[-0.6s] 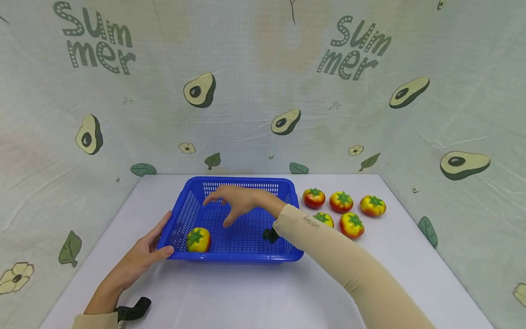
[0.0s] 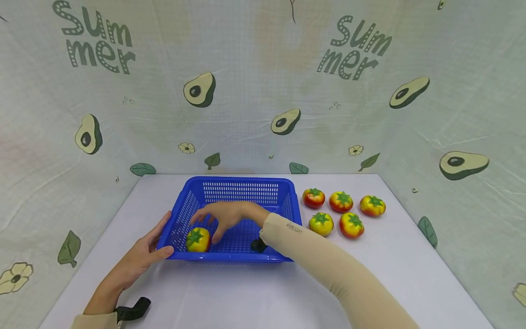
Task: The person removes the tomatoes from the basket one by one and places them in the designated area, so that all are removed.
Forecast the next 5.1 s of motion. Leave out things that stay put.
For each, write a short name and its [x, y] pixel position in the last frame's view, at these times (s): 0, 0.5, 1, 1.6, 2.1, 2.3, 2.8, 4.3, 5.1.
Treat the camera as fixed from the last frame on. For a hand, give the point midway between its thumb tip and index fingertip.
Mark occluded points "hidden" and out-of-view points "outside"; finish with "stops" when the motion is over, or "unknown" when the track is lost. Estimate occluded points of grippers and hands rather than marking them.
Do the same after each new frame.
yellow-red tomato with green stem: [198, 241] [198, 240] [197, 239] [208, 232] [233, 219] [244, 211] [277, 197] [367, 212] [381, 223]
right hand: [198, 237] [195, 241] [192, 242] [204, 236] [229, 222] [242, 214] [275, 201] [370, 214] [383, 224]

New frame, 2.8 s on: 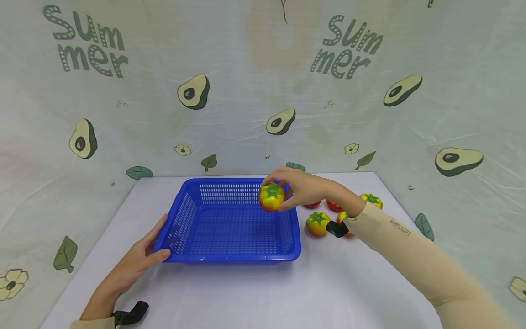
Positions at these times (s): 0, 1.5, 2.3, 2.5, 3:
yellow-red tomato with green stem: [272, 197] [363, 210] [377, 221] [377, 225] [376, 226]
right hand: [271, 201] [366, 212] [380, 222] [380, 225] [379, 228]

